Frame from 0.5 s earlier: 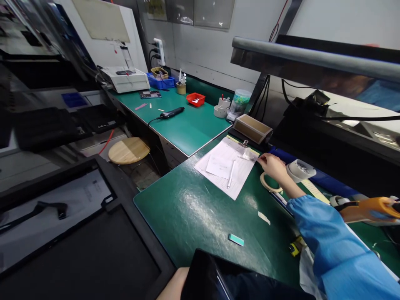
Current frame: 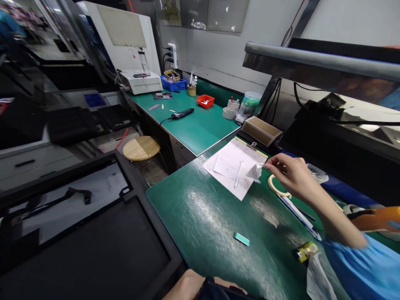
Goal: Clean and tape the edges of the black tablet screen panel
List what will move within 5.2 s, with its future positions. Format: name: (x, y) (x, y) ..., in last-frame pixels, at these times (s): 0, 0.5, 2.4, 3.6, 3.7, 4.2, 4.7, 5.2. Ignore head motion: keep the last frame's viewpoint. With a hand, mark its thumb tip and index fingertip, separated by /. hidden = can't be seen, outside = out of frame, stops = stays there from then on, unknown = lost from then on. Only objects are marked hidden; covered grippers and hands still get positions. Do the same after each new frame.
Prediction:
black tablet screen panel: (228, 292) outside outside outside outside outside (253, 299) (257, 298)
small white wipe: (254, 172) (241, 255) (244, 275) (249, 267) (249, 268) (241, 250) (242, 245) (247, 255)
left hand: (236, 294)/(240, 284) outside/(236, 278) outside/(257, 290) outside/(243, 292) outside/(243, 289) outside/(233, 273) outside/(230, 266) outside/(228, 299)
right hand: (262, 164)/(268, 169) (260, 247)/(264, 250) unknown

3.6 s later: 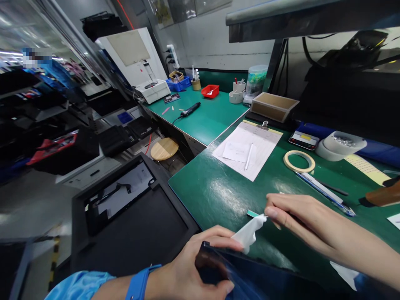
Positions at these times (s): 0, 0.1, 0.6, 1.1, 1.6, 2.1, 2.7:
black tablet screen panel: (266, 279) (265, 277) (260, 262) (256, 259) (258, 258) (267, 256) (263, 252)
small white wipe: (249, 232) (248, 233) (242, 220) (242, 215) (246, 222) (240, 210) (241, 209)
left hand: (229, 297)/(245, 252) (229, 296)/(245, 250) (231, 286)/(237, 239) (228, 288)/(235, 234) (227, 293)/(232, 257) (232, 284)/(231, 249) (233, 292)/(235, 238)
right hand: (269, 211)/(282, 228) (265, 210)/(279, 232) (257, 203)/(263, 215) (251, 196)/(248, 205) (249, 209)/(233, 224) (242, 207)/(249, 209) (247, 197)/(244, 202)

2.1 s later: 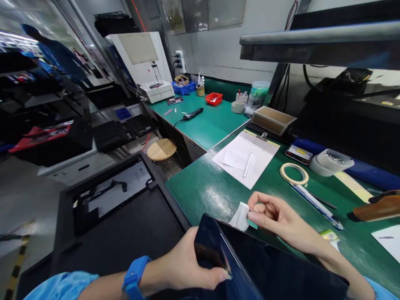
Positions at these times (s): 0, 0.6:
left hand: (230, 292)/(229, 257) outside/(233, 246)
right hand: (246, 214)/(249, 216) (250, 204)/(245, 209)

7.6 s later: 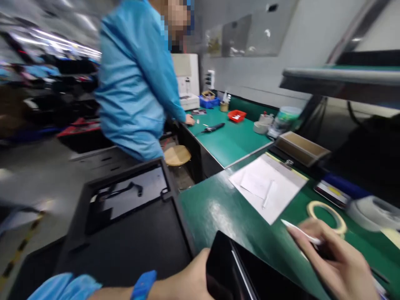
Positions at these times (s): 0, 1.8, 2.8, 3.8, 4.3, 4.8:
black tablet screen panel: (253, 275) (270, 282) (273, 285) (274, 286) (276, 289) (278, 289)
small white wipe: hidden hidden (290, 268) (285, 266) (268, 256) (273, 245)
left hand: outside/(230, 265) outside/(241, 296) outside/(240, 296) outside/(240, 296) outside/(244, 288) outside/(240, 297)

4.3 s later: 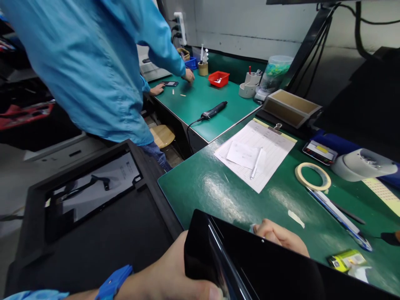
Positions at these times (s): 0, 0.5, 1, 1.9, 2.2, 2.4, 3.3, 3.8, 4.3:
black tablet screen panel: (262, 267) (265, 266) (268, 272) (269, 269) (268, 274) (269, 277) (270, 286) (272, 279) (273, 273)
small white wipe: (254, 228) (259, 218) (264, 238) (266, 237) (272, 243) (272, 246) (273, 256) (280, 186) (280, 140)
left hand: outside/(228, 269) outside/(224, 278) outside/(227, 280) outside/(225, 276) outside/(230, 277) outside/(228, 283) outside/(222, 287) (225, 296)/(209, 252) outside/(218, 252)
right hand: (262, 223)/(262, 251) (265, 221)/(268, 246) (262, 221)/(274, 246) (257, 221)/(276, 244) (273, 239)/(289, 253) (260, 226)/(290, 249) (256, 242)/(282, 256) (270, 164)/(267, 186) (270, 144)/(277, 139)

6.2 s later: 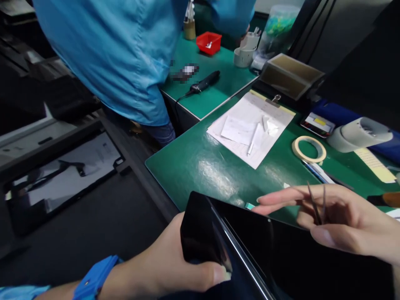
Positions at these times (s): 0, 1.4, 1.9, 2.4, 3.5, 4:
black tablet screen panel: (278, 254) (268, 255) (268, 256) (271, 258) (273, 263) (272, 273)
metal tweezers: (319, 208) (316, 200) (315, 198) (314, 196) (331, 171) (320, 213)
short piece of masking tape: hidden hidden hidden hidden (279, 214) (280, 226)
left hand: (231, 281)/(224, 260) (224, 282)/(226, 258) (223, 289)/(226, 254) (222, 290)/(224, 258) (232, 246)/(232, 216) (241, 257)/(238, 227)
right hand: (300, 238)/(261, 209) (293, 223)/(267, 198) unknown

